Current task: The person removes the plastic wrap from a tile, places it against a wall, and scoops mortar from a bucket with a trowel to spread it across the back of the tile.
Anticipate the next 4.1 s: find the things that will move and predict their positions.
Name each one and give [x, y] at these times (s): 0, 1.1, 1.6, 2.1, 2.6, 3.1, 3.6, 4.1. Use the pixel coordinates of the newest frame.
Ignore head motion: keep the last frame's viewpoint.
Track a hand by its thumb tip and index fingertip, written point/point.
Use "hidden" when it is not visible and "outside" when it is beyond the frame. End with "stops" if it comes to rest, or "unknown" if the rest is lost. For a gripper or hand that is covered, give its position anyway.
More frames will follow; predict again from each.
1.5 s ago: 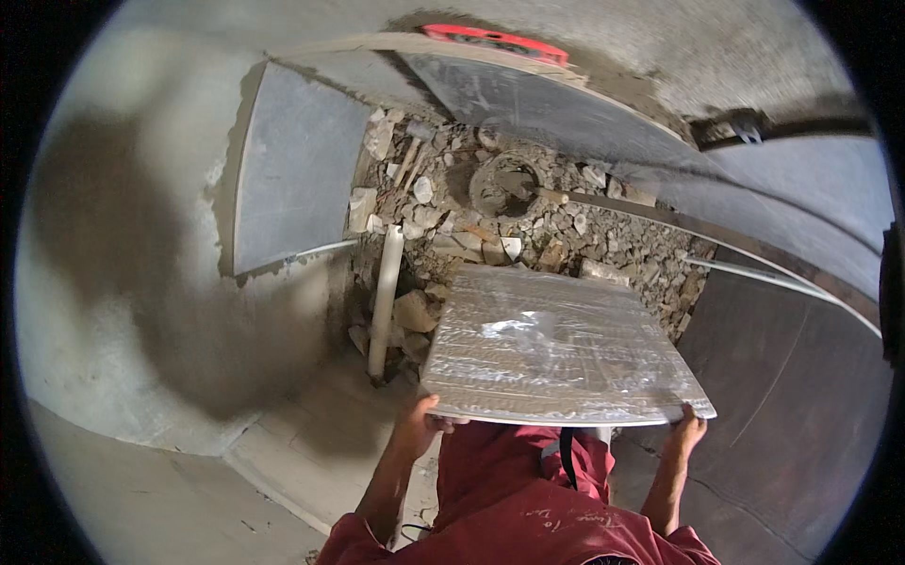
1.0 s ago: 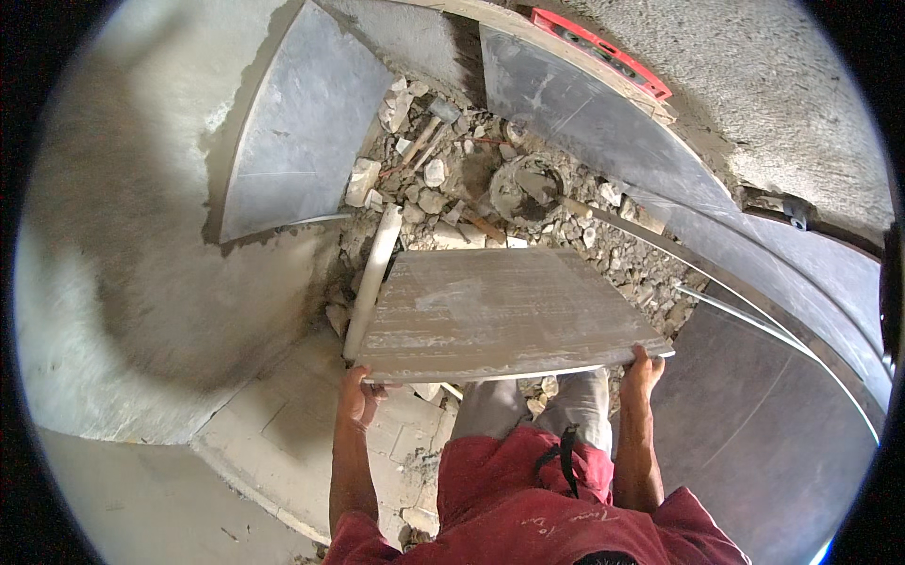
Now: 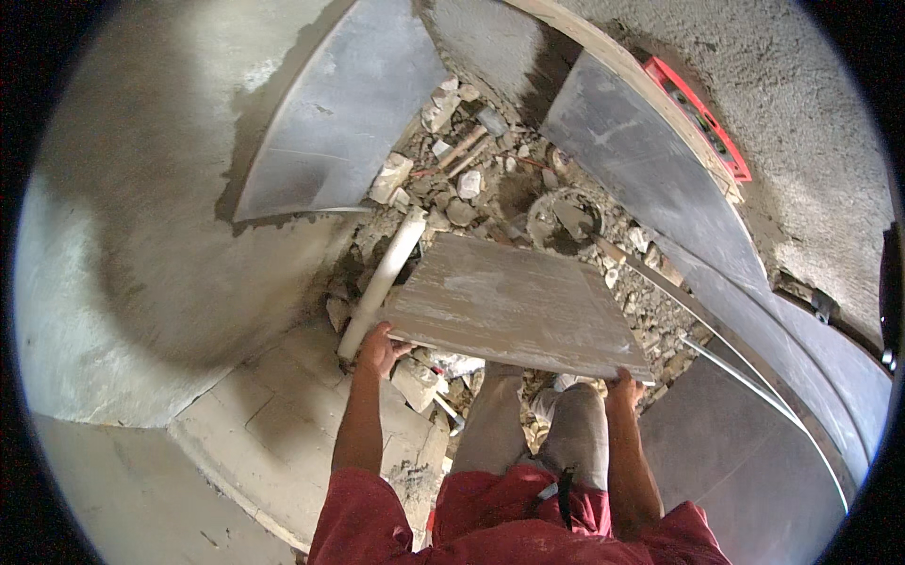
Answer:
clear plastic wrap: [515, 299] [480, 295] [551, 327] [687, 419] [711, 437] [729, 410] [737, 419] [714, 318]
left hand: [389, 322]/[400, 317] [430, 335]/[447, 320] [427, 351]/[437, 342] [429, 352]/[441, 337] [439, 342]/[449, 334] [443, 330]/[450, 324] [477, 334]/[473, 332] [505, 318]/[484, 312]
right hand: [622, 370]/[633, 366] [464, 298]/[488, 276] [584, 332]/[583, 328] [736, 413]/[737, 404] [743, 413]/[744, 405] [748, 407]/[749, 400] [757, 417]/[758, 411] [769, 461]/[768, 460]

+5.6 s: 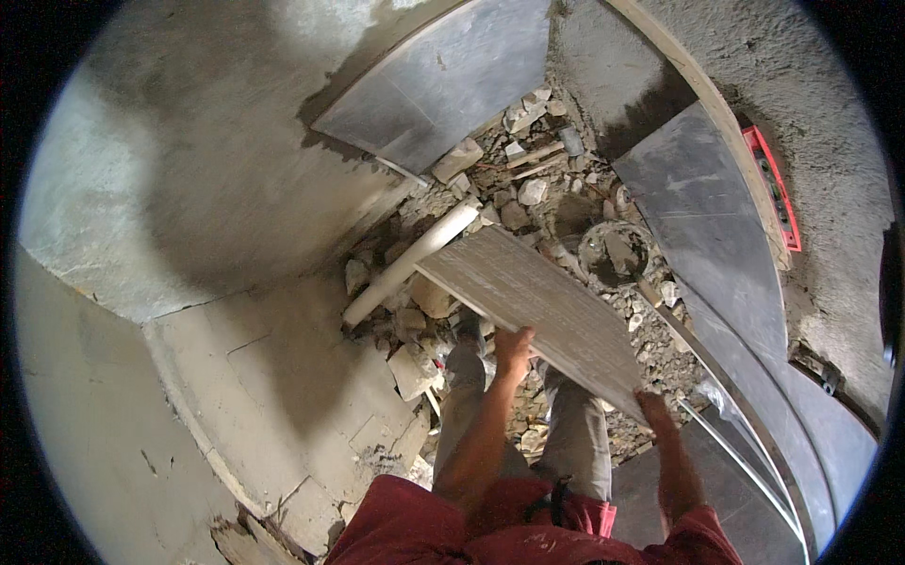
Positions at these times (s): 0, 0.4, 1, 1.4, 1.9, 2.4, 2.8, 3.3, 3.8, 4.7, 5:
large beige-backed tile: [544, 308] [503, 301] [476, 251] [486, 230] [479, 224] [511, 183] [435, 231] [433, 201] [396, 199] [399, 168] [399, 168]
left hand: [535, 330]/[525, 319] [484, 323]/[475, 306] [475, 221]/[470, 205] [473, 196]/[479, 178] [485, 192]/[486, 186] [459, 208]/[462, 204] [448, 202]/[453, 196] [378, 199]/[375, 191] [336, 196]/[333, 185] [426, 362]/[435, 342] [439, 460]/[448, 452]
right hand: [642, 398]/[640, 400] [594, 425]/[592, 430] [457, 378]/[441, 383] [414, 343]/[397, 344] [367, 311]/[348, 313] [349, 302]/[337, 303] [346, 302]/[337, 303] [418, 292]/[417, 284] [509, 335]/[509, 325] [507, 455]/[508, 432] [516, 469]/[515, 451]

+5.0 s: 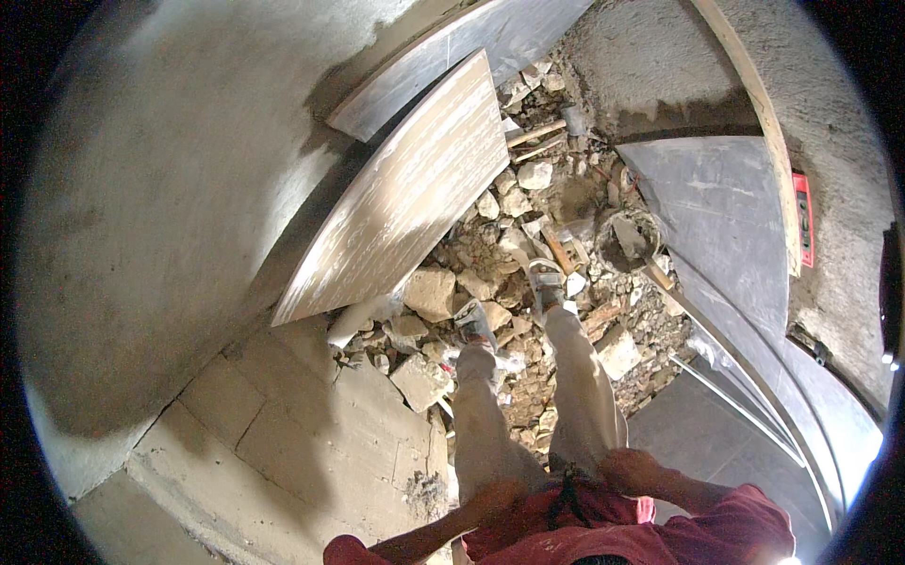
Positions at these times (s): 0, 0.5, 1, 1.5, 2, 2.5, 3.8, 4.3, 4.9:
mortar bucket: [628, 240] [628, 240] [628, 240] [628, 238] [574, 189] [581, 197] [591, 178] stops
wooden-handled trowel: [635, 246] [635, 246] [635, 246] [635, 246] [635, 246] [635, 246] [635, 246] [600, 149] [609, 153]
left hand: [522, 495]/[524, 483] [555, 461]/[551, 449] [502, 288]/[496, 271] [491, 297]/[488, 279] [484, 295]/[478, 276] [493, 277]/[486, 257] [555, 180]/[548, 169] [558, 187]/[553, 172] [560, 189]/[553, 172]
right hand: [607, 484]/[601, 468] [631, 422]/[620, 423] [666, 230]/[677, 225] [665, 232]/[667, 228] [614, 198]/[610, 189] [594, 179]/[589, 169] [606, 164]/[593, 160] [621, 159]/[622, 151] [630, 172]/[632, 165]

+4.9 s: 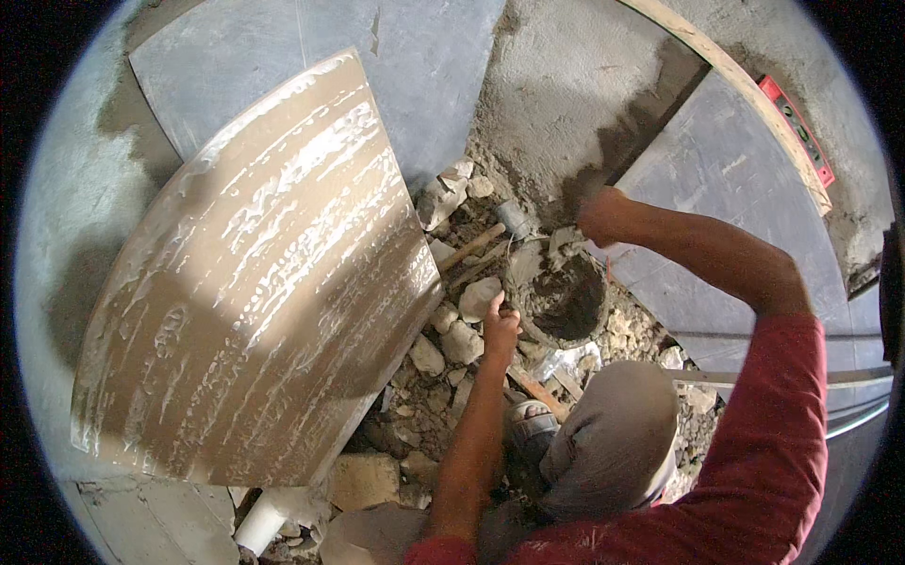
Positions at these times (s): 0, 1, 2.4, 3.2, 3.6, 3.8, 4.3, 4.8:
wooden-handled trowel: [567, 247] [557, 300] [588, 291] [575, 308] [584, 332] [596, 344] [668, 326] [594, 311]
right hand: [602, 238]/[600, 230] [603, 309]/[602, 303] [636, 275]/[644, 265] [635, 315]/[626, 298] [637, 363]/[634, 342] [640, 376]/[638, 352] [698, 377]/[701, 347] [652, 297]/[641, 284]

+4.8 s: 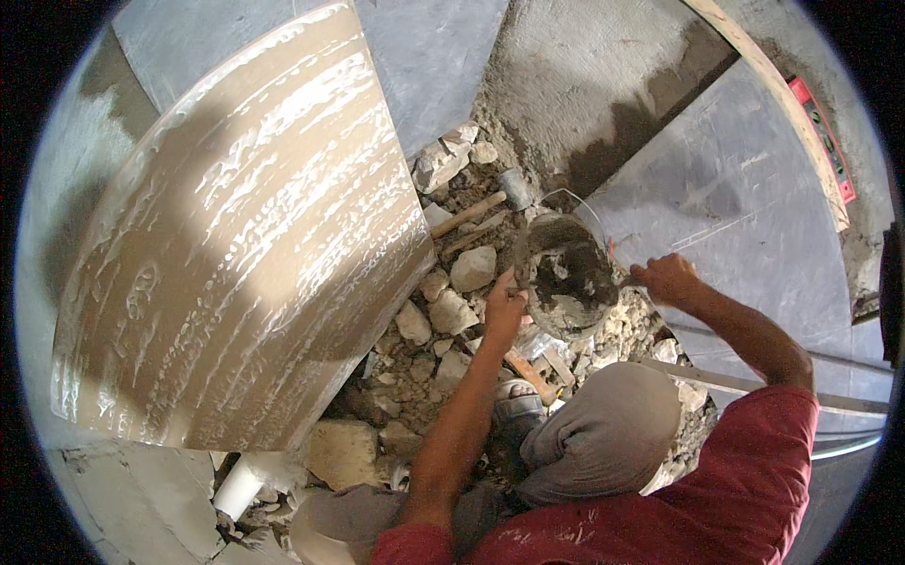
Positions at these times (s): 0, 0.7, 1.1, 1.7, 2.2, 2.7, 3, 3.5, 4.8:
mortar bucket: [563, 275] [600, 266] [559, 270] [583, 276] [583, 276] [583, 276] [583, 276] [583, 276] hidden
wooden-handled trowel: [591, 294] [591, 298] [641, 255] [317, 310] [254, 281] [262, 220] [282, 175] [368, 146] [514, 205]
left hand: [526, 293]/[514, 267] [552, 308]/[542, 281] [523, 293]/[506, 275] [456, 401]/[452, 383] [404, 464]/[386, 435] [414, 443]/[394, 421] [427, 430]/[403, 399] [491, 404]/[466, 356] [446, 391]/[441, 365]
right hand: [653, 287]/[644, 272] [609, 367]/[607, 344] [633, 324]/[633, 301] [404, 318]/[385, 283] [339, 281]/[331, 251] [325, 213]/[337, 181] [346, 172]/[358, 148] [442, 137]/[449, 125] [555, 261]/[563, 258]

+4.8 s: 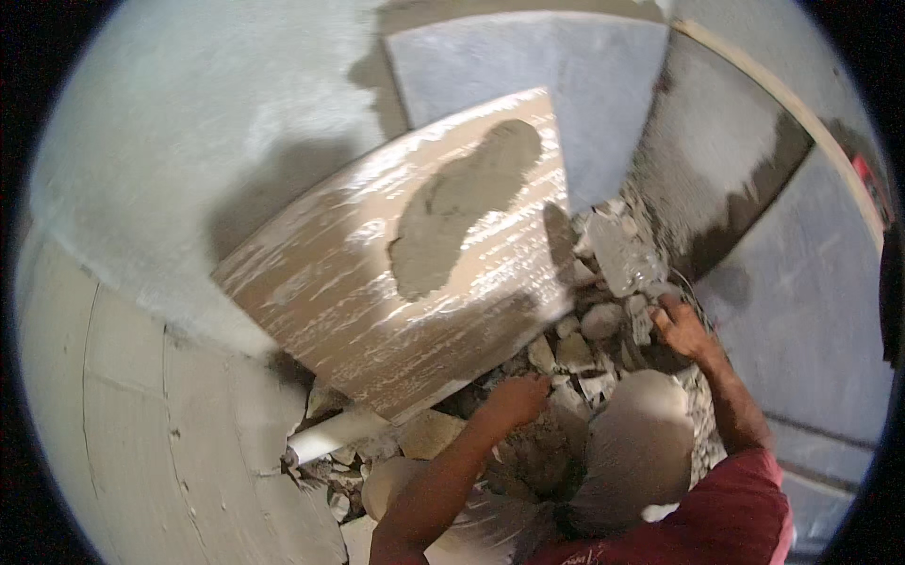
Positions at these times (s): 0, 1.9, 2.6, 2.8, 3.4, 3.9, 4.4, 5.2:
wooden-handled trowel: [626, 261] [675, 379] [577, 204] [526, 188] [511, 260] [492, 202] [501, 232] [503, 252]
left hand: [543, 402]/[545, 382] [633, 350]/[625, 337] [561, 410]/[570, 385] [544, 441]/[552, 408] [533, 443]/[538, 408] [532, 442]/[542, 406] [536, 439]/[552, 406] [540, 443]/[553, 407]
right hand: [650, 308]/[658, 310] [697, 422]/[699, 404] [580, 281]/[598, 262] [549, 262]/[565, 238] [535, 334]/[545, 311] [505, 265]/[513, 236] [527, 308]/[526, 274] [546, 324]/[545, 288]

